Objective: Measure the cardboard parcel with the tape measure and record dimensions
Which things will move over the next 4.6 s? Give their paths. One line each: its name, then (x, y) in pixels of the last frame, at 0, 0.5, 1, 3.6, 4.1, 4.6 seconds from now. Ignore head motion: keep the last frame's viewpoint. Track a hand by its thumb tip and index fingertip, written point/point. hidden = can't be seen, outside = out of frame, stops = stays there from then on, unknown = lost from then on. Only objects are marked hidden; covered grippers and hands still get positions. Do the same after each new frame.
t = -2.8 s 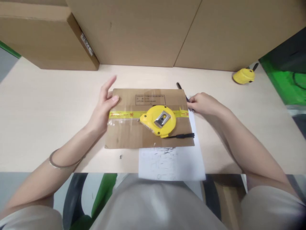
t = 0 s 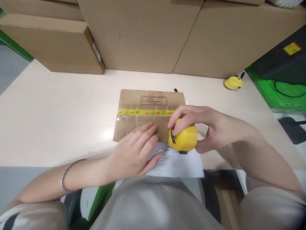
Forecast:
cardboard parcel with yellow tape: (152, 115) (152, 115) (153, 115) (166, 118) (152, 121) hidden
yellow tape measure with metal clip: (183, 136) (173, 77) hidden (134, 90) (166, 108) (162, 109)
left hand: (162, 157)/(162, 138) (165, 162)/(173, 141) (166, 167)/(169, 140) (131, 142)/(116, 90) (125, 98)/(132, 98) unknown
right hand: (192, 138)/(177, 137) (173, 85)/(163, 73) unknown

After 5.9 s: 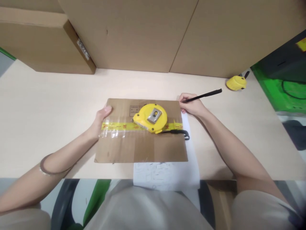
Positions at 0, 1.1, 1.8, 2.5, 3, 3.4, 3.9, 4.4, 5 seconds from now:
yellow tape measure with metal clip: (152, 118) (152, 118) (152, 118) (152, 118) (152, 118) (152, 118) (141, 119) (105, 116) (208, 120)
black pen: (202, 96) (202, 95) (204, 95) (205, 94) (185, 93) (170, 98) stops
left hand: (112, 105)/(116, 110) (112, 105)/(119, 110) (113, 104)/(120, 106) (113, 104)/(119, 109) (113, 103)/(117, 110) (112, 105)/(114, 90) (98, 100)/(125, 107) (95, 97)/(117, 103) (115, 119)/(122, 108)
right hand: (171, 105)/(180, 105) (172, 105)/(182, 105) (173, 105)/(183, 105) (175, 99)/(173, 96) (177, 102)/(188, 109) (185, 89)/(184, 98) (141, 134)/(135, 101) (106, 126)/(81, 109) (193, 131)/(189, 113)

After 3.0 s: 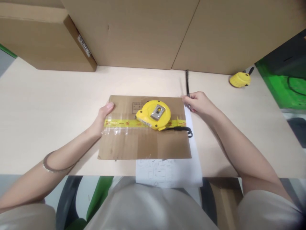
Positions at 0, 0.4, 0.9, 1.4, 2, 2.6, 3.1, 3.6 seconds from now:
cardboard parcel with yellow tape: (145, 127) (146, 127) (147, 129) (148, 131) (149, 125) (149, 127) (137, 132) (147, 126)
yellow tape measure with metal clip: (155, 115) (155, 115) (146, 115) (111, 112) (214, 116) (141, 116) (191, 150) (174, 100)
black pen: (188, 89) (174, 95) (174, 95) (174, 95) (174, 95) (174, 95) (174, 95) hidden
left hand: (115, 101)/(119, 108) (114, 102)/(116, 87) (100, 97)/(127, 105) (97, 94)/(119, 100) (117, 116)/(125, 105) (115, 113)/(123, 105) (134, 193)/(141, 163) (161, 189)/(167, 158)
right hand: (179, 99)/(191, 106) (188, 86)/(187, 95) (144, 130)/(138, 97) (109, 123)/(83, 106) (196, 128)/(193, 109) (137, 126)/(119, 112) (187, 156)/(174, 156) (171, 107)/(161, 100)

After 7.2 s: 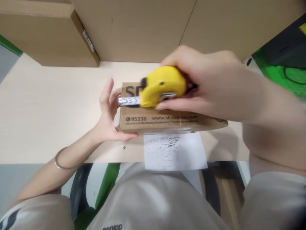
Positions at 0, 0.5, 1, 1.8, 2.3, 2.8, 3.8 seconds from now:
cardboard parcel with yellow tape: (167, 114) (156, 120) (154, 118) (150, 105) (146, 107) stops
yellow tape measure with metal clip: (163, 86) (187, 82) (154, 105) stops
black pen: hidden hidden (180, 79) (210, 88) (209, 91) stops
left hand: (135, 141)/(111, 83) (126, 100)/(131, 93) (129, 100)/(137, 102) (124, 83)/(125, 83) (119, 83)/(123, 84) (119, 84)/(125, 81) (120, 84)/(131, 82)
right hand: (159, 108)/(158, 82) (167, 97)/(167, 83) (171, 89)/(179, 97) (178, 96)/(187, 97) (180, 103)/(187, 102) stops

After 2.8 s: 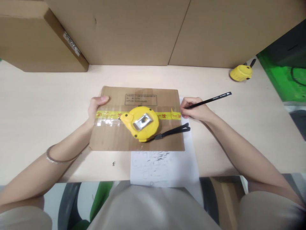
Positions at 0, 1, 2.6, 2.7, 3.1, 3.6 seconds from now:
yellow tape measure with metal clip: (142, 123) (142, 123) (142, 123) (142, 123) (140, 125) (97, 109)
black pen: (207, 101) (209, 101) (183, 104) (184, 115) (181, 122) (169, 145)
left hand: (105, 96)/(114, 91) (106, 96)/(122, 91) (110, 98)/(125, 92) (107, 97)/(118, 87) (81, 94)/(114, 94) (84, 94)/(117, 98)
right hand: (176, 112)/(185, 111) (177, 111)/(186, 111) (179, 108)/(191, 114) (181, 102)/(190, 110) (130, 145)/(141, 112) (102, 114)/(79, 98)

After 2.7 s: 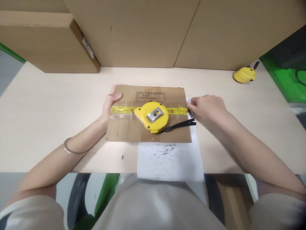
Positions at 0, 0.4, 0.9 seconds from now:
yellow tape measure with metal clip: (153, 117) (154, 119) (123, 101)
black pen: (190, 112) (187, 118) (180, 133)
left hand: (119, 94)/(128, 86) (99, 90)/(126, 91) (101, 90)/(128, 95)
right hand: (186, 100)/(195, 108) (141, 136)/(150, 107) (117, 107)/(99, 92)

